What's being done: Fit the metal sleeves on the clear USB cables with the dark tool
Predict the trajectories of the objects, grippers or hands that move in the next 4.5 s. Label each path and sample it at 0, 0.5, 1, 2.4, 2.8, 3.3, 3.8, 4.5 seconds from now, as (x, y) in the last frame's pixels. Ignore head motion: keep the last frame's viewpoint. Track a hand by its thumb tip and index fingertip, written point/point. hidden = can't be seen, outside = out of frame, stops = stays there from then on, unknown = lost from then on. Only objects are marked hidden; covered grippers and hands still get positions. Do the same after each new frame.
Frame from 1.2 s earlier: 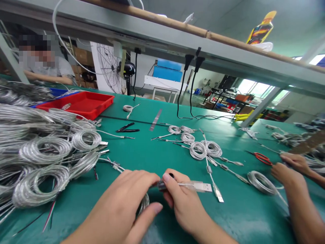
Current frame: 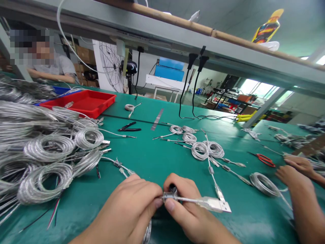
clear coiled USB cable with metal sleeve: (169, 197) (163, 196) (168, 193) (177, 202) (170, 200) (165, 196) (168, 194) (168, 198)
dark cylindrical hand tool: (173, 188) (177, 190) (178, 180) (174, 193) (179, 195) (179, 192) (175, 203) (168, 191)
left hand: (156, 195)/(159, 212) (156, 191)/(161, 197) (155, 197)/(159, 210) (163, 206)/(167, 213) (163, 196)/(159, 212) (155, 195)/(165, 193) (154, 194)/(157, 206) (160, 199)/(162, 214)
right hand: (161, 201)/(165, 203) (163, 188)/(167, 198) (166, 172)/(173, 194) (160, 200)/(169, 205) (165, 210)/(170, 203) (165, 191)/(174, 205) (174, 178)/(168, 200) (155, 210)/(161, 205)

